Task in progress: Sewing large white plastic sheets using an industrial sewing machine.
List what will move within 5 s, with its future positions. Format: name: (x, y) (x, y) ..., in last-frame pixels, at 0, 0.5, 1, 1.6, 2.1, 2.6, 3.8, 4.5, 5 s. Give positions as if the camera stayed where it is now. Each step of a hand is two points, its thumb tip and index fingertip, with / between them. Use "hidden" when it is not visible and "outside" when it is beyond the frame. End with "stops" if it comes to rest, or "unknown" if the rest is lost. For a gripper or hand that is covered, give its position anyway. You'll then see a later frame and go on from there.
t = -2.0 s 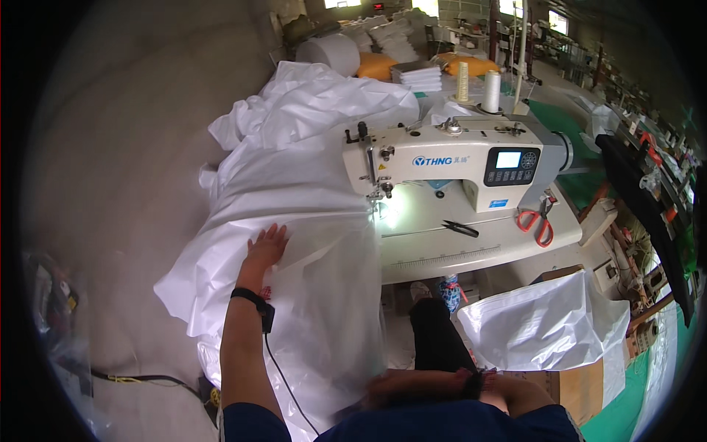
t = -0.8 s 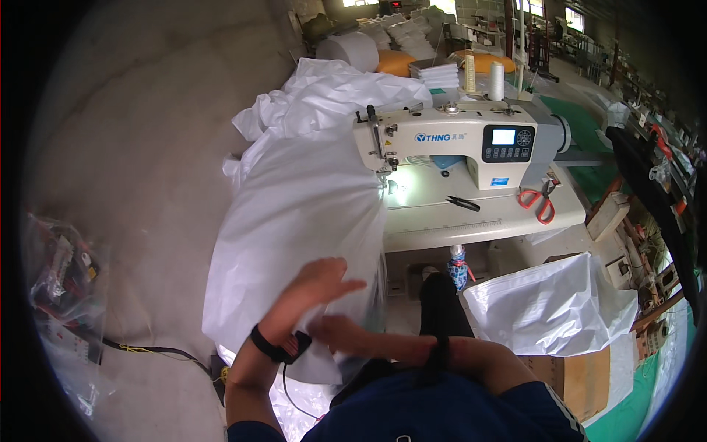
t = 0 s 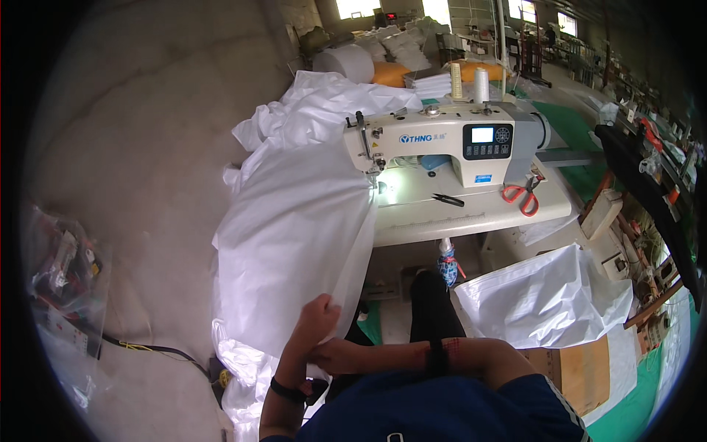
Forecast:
large white plastic sheet with clear liner: (293, 249) (289, 254) (287, 253) (286, 249) (290, 250) (297, 251) (297, 234) (303, 229) (302, 226)
left hand: (336, 306)/(331, 307) (322, 315)/(320, 308) (329, 319)/(333, 307) (311, 327)/(309, 325) (337, 350)/(333, 349) (372, 358)/(365, 355) (379, 274)/(379, 279) (309, 252)/(300, 235) (294, 218)/(292, 210)
right hand: (313, 363)/(314, 365) (292, 360)/(298, 361) (324, 336)/(328, 342) (352, 309)/(353, 305) (332, 303)/(333, 297) (376, 230)/(382, 214) (379, 249)/(385, 227) (377, 233)/(382, 226) (376, 218)/(379, 213)

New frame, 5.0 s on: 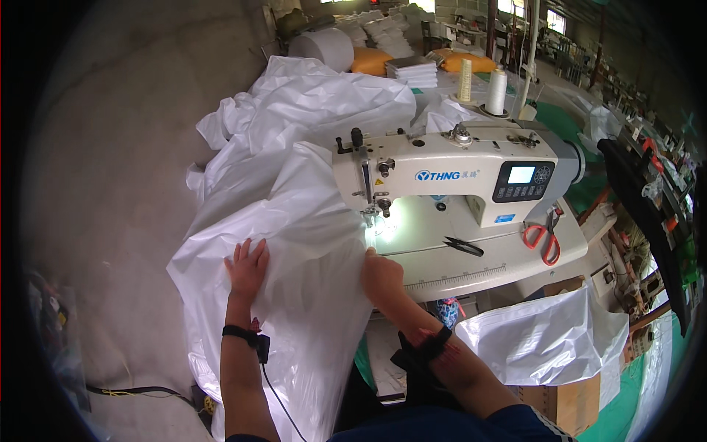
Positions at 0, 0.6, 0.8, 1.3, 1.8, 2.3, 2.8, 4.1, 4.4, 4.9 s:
large white plastic sheet with clear liner: (276, 271) (275, 272) (273, 271) (274, 267) (268, 290) (257, 333) (255, 314) (281, 298) (276, 280) (278, 280)
left hand: (266, 257)/(262, 244) (294, 282)/(288, 265) (275, 262)/(271, 255) (278, 257)/(269, 248) (234, 327)/(228, 300) (128, 308)/(118, 279) (363, 426)/(354, 419) (255, 286)/(248, 269) (224, 315)/(213, 299) (227, 280)/(221, 269)
right hand: (371, 263)/(373, 254) (371, 247)/(375, 252) (370, 246)/(374, 251) (372, 243)/(375, 243) (375, 248)/(380, 229) (377, 265)/(382, 252) (340, 360)/(342, 356) (334, 331)/(333, 325) (303, 314)/(302, 306) (309, 393)/(294, 384)

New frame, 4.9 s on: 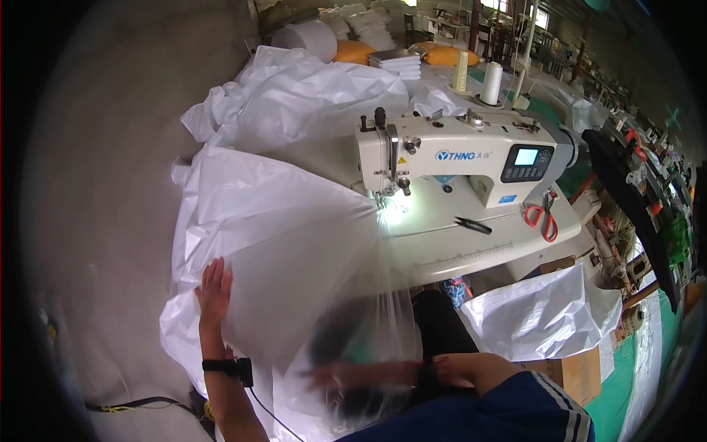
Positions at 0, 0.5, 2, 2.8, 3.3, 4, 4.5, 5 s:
large white plastic sheet with clear liner: (282, 271) (277, 301) (282, 292) (280, 272) (298, 302) (288, 297) (285, 292) (295, 309)
left hand: (229, 273)/(220, 262) (361, 351)/(358, 347) (225, 274)/(218, 266) (275, 286)/(264, 276) (303, 299)/(287, 286) (333, 328)/(330, 320) (330, 327)/(327, 322) (387, 384)/(383, 382)
right hand: (321, 388)/(304, 379) (335, 343)/(327, 331) (339, 368)/(333, 373) (332, 368)/(327, 360) (400, 359)/(393, 364) (377, 342)/(370, 345) (368, 347)/(359, 346) (380, 347)/(366, 353)

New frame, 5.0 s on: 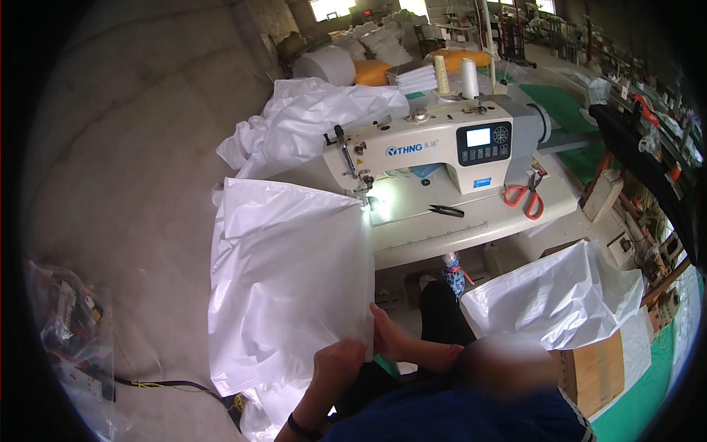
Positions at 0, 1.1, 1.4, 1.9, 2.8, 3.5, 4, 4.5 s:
large white plastic sheet with clear liner: (289, 282) (292, 289) (292, 278) (295, 279) (296, 284) (294, 294) (290, 283) (292, 263)
left hand: (362, 352)/(358, 349) (370, 313)/(366, 313) (376, 311)/(373, 311) (389, 316)/(385, 315) (381, 303)/(378, 305) (385, 309)/(381, 311) (375, 290)/(374, 289) (299, 274)/(286, 259)
right hand: (362, 321)/(353, 327) (376, 339)/(372, 337) (379, 220)/(384, 221) (371, 215)/(374, 213) (375, 300)/(374, 300) (379, 243)/(383, 234) (376, 259)/(379, 239) (375, 249)/(379, 235)

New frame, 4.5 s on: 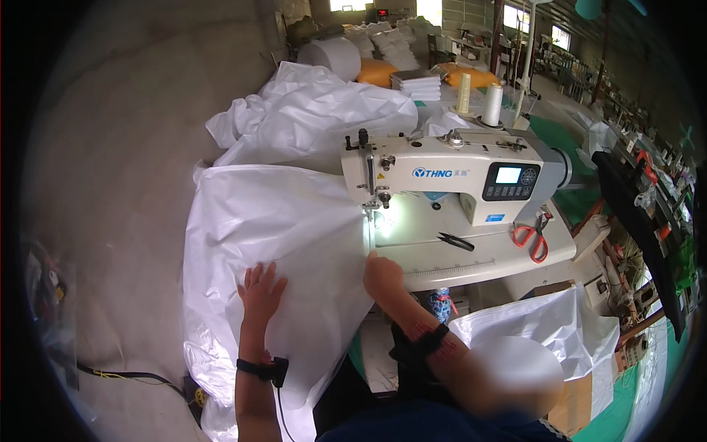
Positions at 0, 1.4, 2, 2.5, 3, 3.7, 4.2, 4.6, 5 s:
large white plastic sheet with clear liner: (278, 271) (268, 259) (256, 233) (269, 274) (272, 296) (268, 310) (268, 308) (269, 306) (274, 305)
left hand: (285, 284)/(272, 265) (247, 269)/(247, 260) (232, 256)/(227, 246) (228, 262)/(222, 253) (249, 269)/(237, 263) (344, 393)/(343, 387) (269, 364)/(243, 354) (180, 358)/(171, 354) (184, 372)/(182, 370)
right hand: (373, 269)/(377, 253) (330, 301)/(333, 288) (309, 236)/(317, 223) (320, 409)/(303, 393) (332, 410)/(324, 411) (353, 380)/(342, 388) (346, 396)/(347, 393) (352, 390)/(352, 395) (357, 386)/(358, 392)

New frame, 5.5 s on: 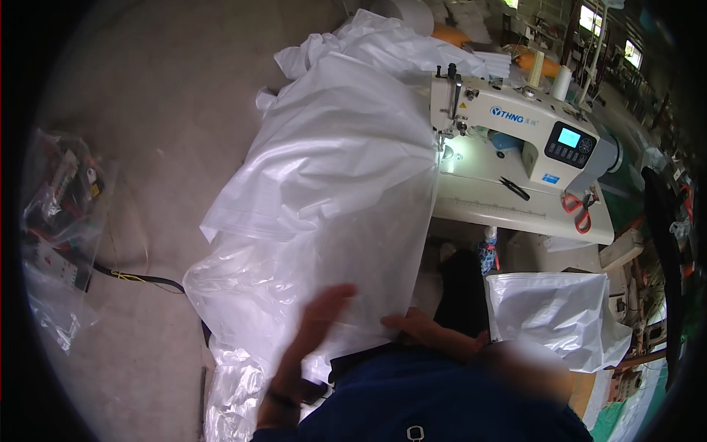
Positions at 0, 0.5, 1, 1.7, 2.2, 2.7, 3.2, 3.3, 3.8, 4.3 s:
large white plastic sheet with clear liner: (326, 221) (324, 220) (322, 226) (347, 203) (339, 207) (347, 202) (340, 198) (346, 195) stops
left hand: (344, 300)/(347, 288) (235, 323)/(233, 306) (336, 276)/(331, 269) (403, 324)/(399, 325) (330, 241)/(323, 220) (281, 191)/(278, 201) (386, 265)/(393, 237) (376, 264)/(370, 239) (345, 203)/(346, 188) (408, 287)/(402, 285)
right hand: (387, 319)/(385, 322) (390, 316)/(388, 326) (380, 327)/(371, 324) (401, 305)/(391, 302) (399, 321)/(390, 327) (396, 321)/(388, 329) (388, 322)/(382, 327) stops

